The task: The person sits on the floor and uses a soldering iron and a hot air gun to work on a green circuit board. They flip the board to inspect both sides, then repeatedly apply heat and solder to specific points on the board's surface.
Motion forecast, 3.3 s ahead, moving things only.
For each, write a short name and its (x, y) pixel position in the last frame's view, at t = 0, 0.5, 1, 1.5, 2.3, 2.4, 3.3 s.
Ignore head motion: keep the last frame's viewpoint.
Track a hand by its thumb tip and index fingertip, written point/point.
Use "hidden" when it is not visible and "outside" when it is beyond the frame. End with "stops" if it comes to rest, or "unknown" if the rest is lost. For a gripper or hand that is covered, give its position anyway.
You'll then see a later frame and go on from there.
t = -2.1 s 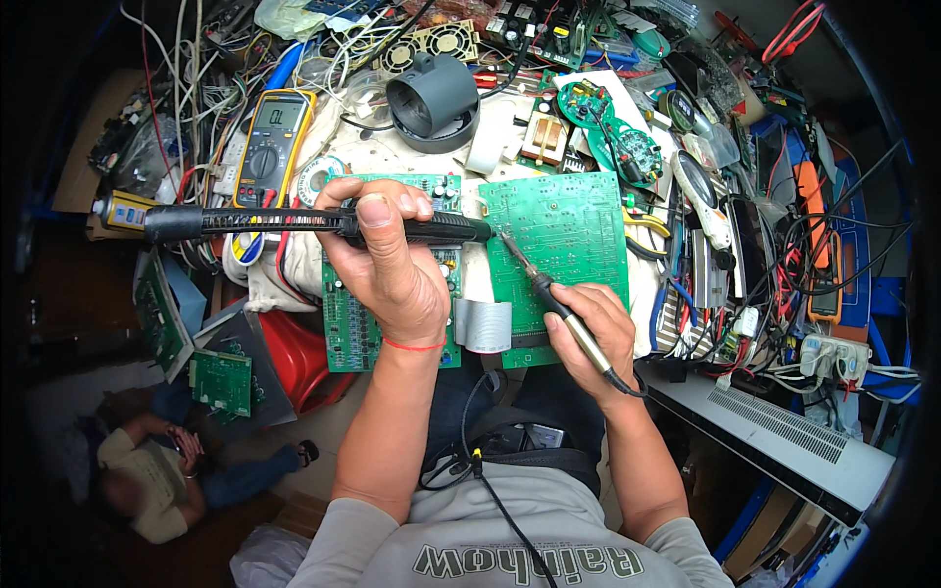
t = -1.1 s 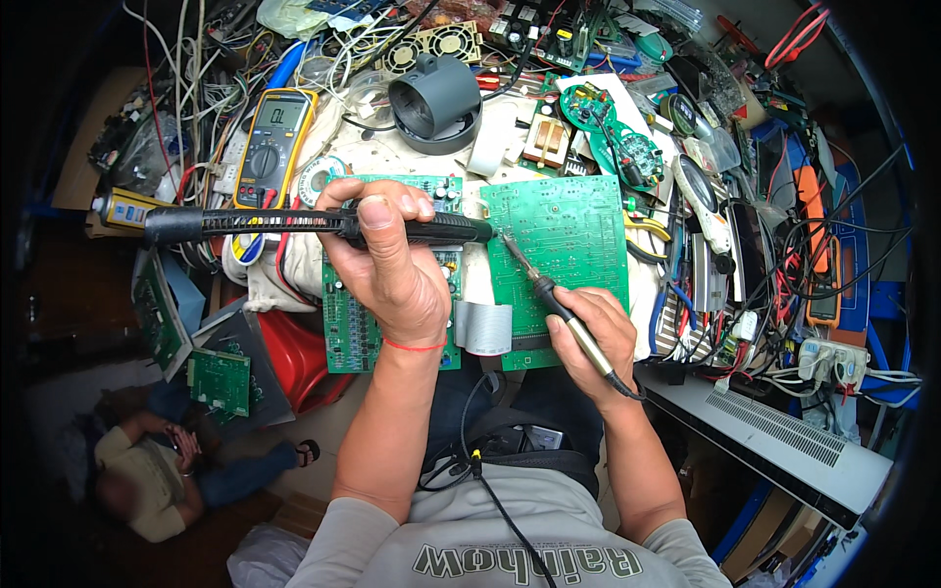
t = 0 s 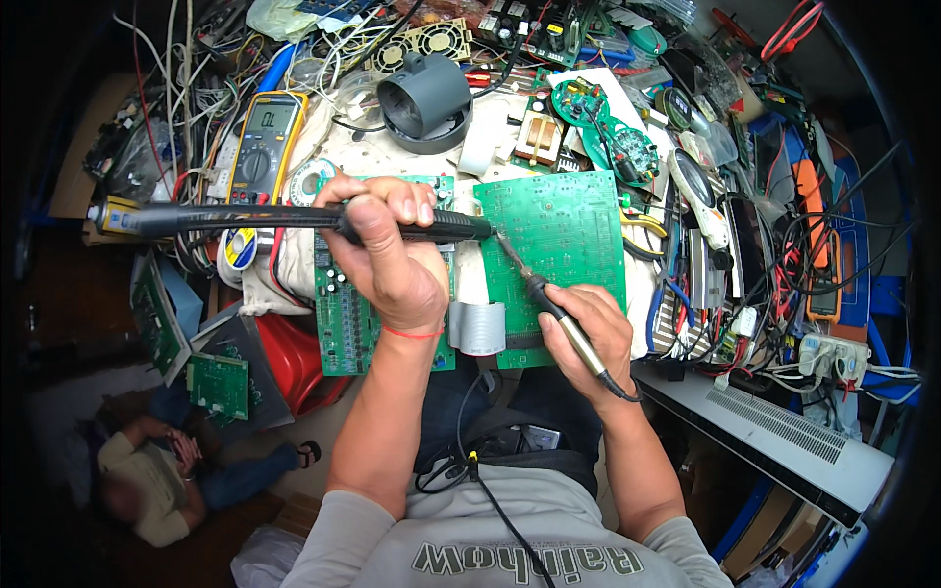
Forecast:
black desoldering pump: (318, 219) (211, 420) (434, 452) (450, 453) (275, 263) (296, 243) (307, 232)
soldering iron: (553, 306) (606, 326) (472, 426) (472, 433) (560, 310) stops
left hand: (359, 207)/(358, 184) (226, 459)/(219, 359) (408, 431)/(407, 424) (442, 434)/(440, 428) (304, 265)/(310, 207) (339, 239)/(336, 198) (345, 220)/(344, 190)
right hand: (546, 318)/(554, 288) (608, 354)/(614, 308) (485, 439)/(451, 389) (485, 452)/(462, 388) (550, 321)/(559, 291) stops

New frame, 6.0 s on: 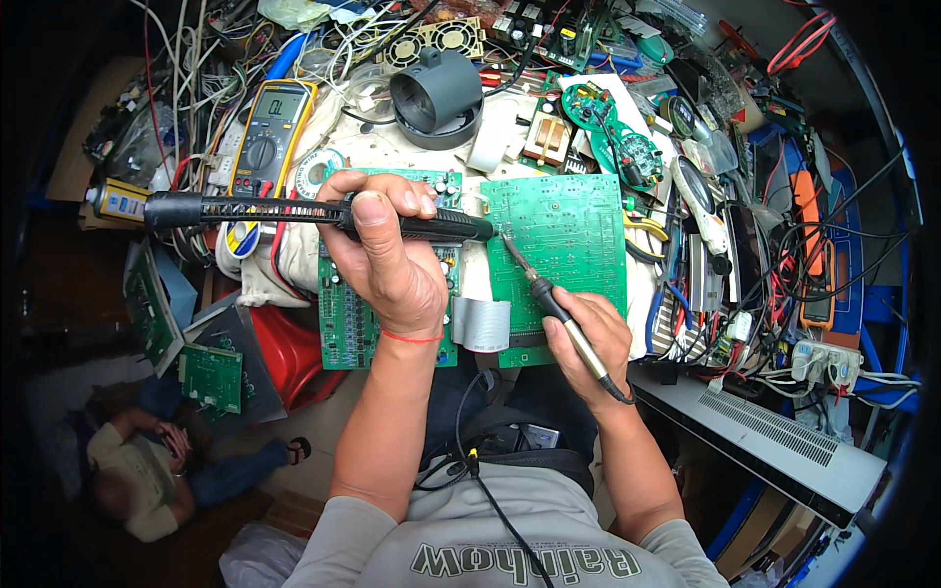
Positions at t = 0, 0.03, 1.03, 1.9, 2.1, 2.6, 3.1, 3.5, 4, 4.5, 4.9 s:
black desoldering pump: (324, 213) (324, 213) (325, 213) (331, 211) (332, 209) (317, 209) (406, 455) (455, 473) (404, 409) (298, 226) (316, 215)
soldering iron: (557, 309) (557, 309) (551, 312) (551, 312) (550, 312) (563, 308) (604, 369) (513, 428) (602, 311) (560, 312) (557, 310)
left hand: (360, 200)/(362, 177) (361, 200)/(362, 177) (342, 206)/(366, 171) (341, 207)/(369, 171) (350, 214)/(373, 173) (308, 210)/(346, 177) (427, 435)/(370, 419) (465, 451)/(463, 452) (436, 431)/(390, 396) (321, 205)/(337, 190) (347, 188)/(359, 186)

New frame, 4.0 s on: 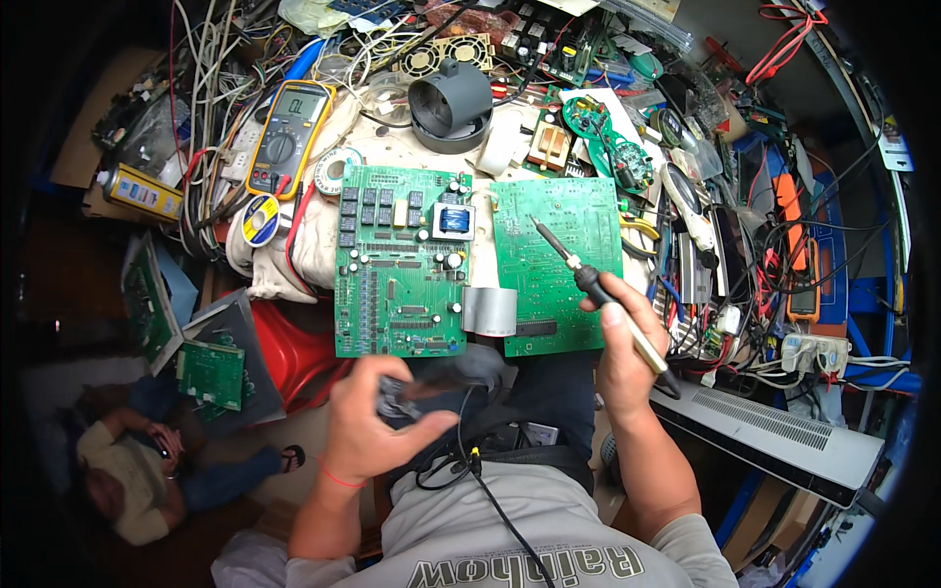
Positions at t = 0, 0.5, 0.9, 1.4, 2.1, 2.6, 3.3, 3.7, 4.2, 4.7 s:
black desoldering pump: (419, 391) (337, 203) (349, 198) (358, 192) (360, 192) (381, 437) (489, 436) (248, 349) (345, 199) (357, 190)
soldering iron: (603, 297) (563, 303) (559, 302) (560, 303) (559, 300) (615, 339) (502, 383) (576, 299) (570, 300) (564, 301)
left hand: (450, 413)/(406, 379) (364, 184)/(372, 176) (382, 174)/(389, 176) (396, 168)/(399, 168) (386, 182)/(401, 170) (419, 415)/(358, 393) (474, 429)/(476, 423) (294, 374)/(287, 304) (392, 181)/(386, 170) (391, 171)/(407, 171)
right hand: (600, 313)/(598, 276) (555, 313)/(562, 283) (551, 314)/(559, 284) (552, 314)/(559, 284) (553, 312)/(560, 282) (641, 358)/(613, 313) (511, 392)/(494, 349) (565, 308)/(572, 280) unknown

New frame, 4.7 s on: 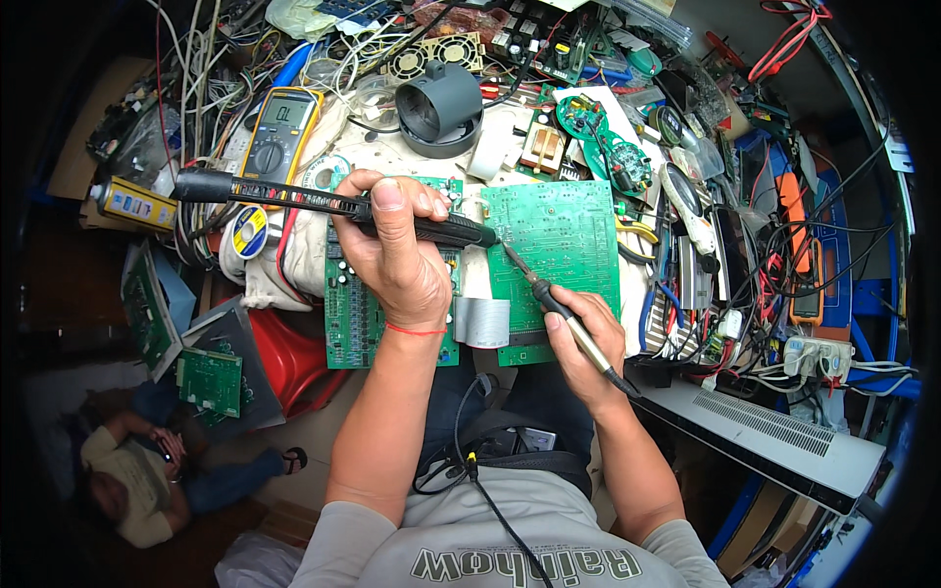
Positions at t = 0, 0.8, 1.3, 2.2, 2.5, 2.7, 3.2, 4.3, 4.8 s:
black desoldering pump: (338, 204) (338, 204) (396, 447) (411, 404) (254, 276) (316, 188) (338, 182) (354, 179) (353, 179)
soldering iron: (559, 309) (561, 306) (608, 334) (594, 301) (570, 296) (565, 297) stops
left hand: (371, 185)/(390, 182) (358, 199)/(381, 182) (423, 419)/(360, 391) (440, 411)/(386, 380) (260, 298)/(286, 225) (336, 167)/(352, 153) (382, 158)/(380, 154) (391, 154)/(392, 156) (385, 155)/(390, 158)
right hand: (549, 318)/(556, 289) (553, 314)/(558, 287) (637, 350)/(611, 309) (600, 311)/(590, 275) (559, 303)/(568, 278) (557, 307)/(565, 280) stops

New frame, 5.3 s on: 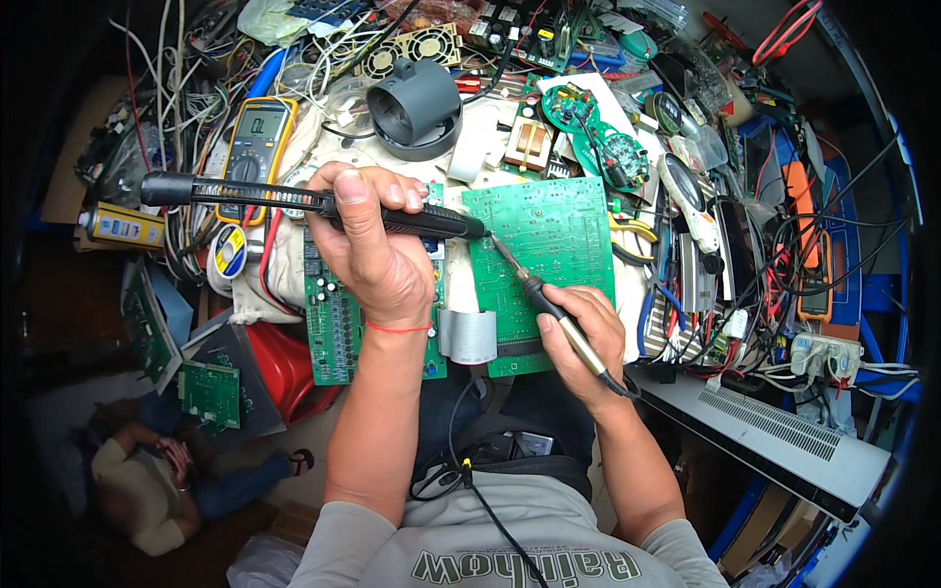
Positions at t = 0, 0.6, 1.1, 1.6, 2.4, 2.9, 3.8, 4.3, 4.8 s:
black desoldering pump: (318, 201) (297, 209) (447, 463) (467, 491) (241, 286) (305, 214) (305, 212) (310, 211) (314, 214)
soldering iron: (551, 309) (561, 304) (605, 369) (475, 444) (557, 309) (554, 306) (561, 301) (565, 296) (570, 293)
left hand: (341, 174)/(356, 173) (300, 199)/(333, 177) (440, 437)/(410, 433) (491, 471)/(479, 477) (256, 281)/(268, 230) (337, 181)/(347, 184) (336, 181)/(347, 181) (339, 179)/(351, 182) (337, 183)/(352, 186)
right hand: (541, 319)/(550, 289) (551, 318)/(560, 289) (641, 384)/(600, 332) (472, 463)/(449, 418) (547, 316)/(557, 286) (543, 317)/(553, 286) (549, 310)/(557, 281) (553, 306)/(558, 276) (558, 302)/(561, 270)

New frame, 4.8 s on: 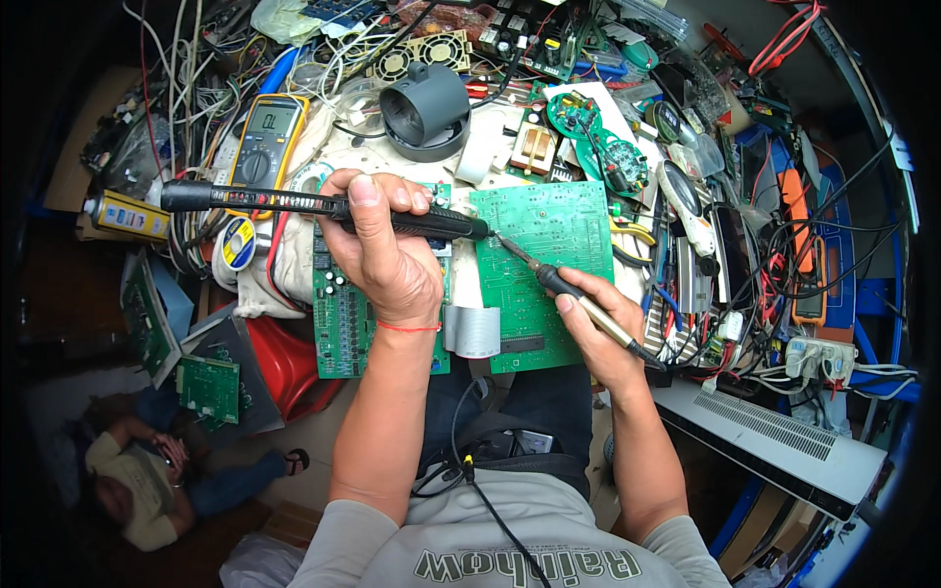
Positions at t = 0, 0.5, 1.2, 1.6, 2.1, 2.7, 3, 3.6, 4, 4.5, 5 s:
black desoldering pump: (329, 206) (333, 205) (197, 366) (451, 458) (440, 441) (238, 262) (292, 198) (291, 205) (312, 202) (321, 203) hidden
soldering iron: (570, 293) (569, 293) (628, 305) (510, 418) (510, 394) (554, 314) (551, 314) (541, 317) stops
left hand: (355, 177)/(367, 181) (372, 185)/(373, 175) (216, 381)/(227, 300) (435, 440)/(437, 434) (427, 424)/(425, 422) (191, 293)/(239, 211) (254, 211)/(309, 154) (308, 226)/(317, 162) (342, 217)/(347, 165) (350, 215)/(357, 172) unknown
right hand: (559, 301)/(562, 271) (556, 301)/(560, 273) (639, 321)/(627, 285) (530, 433)/(493, 386) (523, 410)/(497, 354) (545, 321)/(555, 293) (540, 322)/(550, 294) (533, 326)/(542, 298) stops

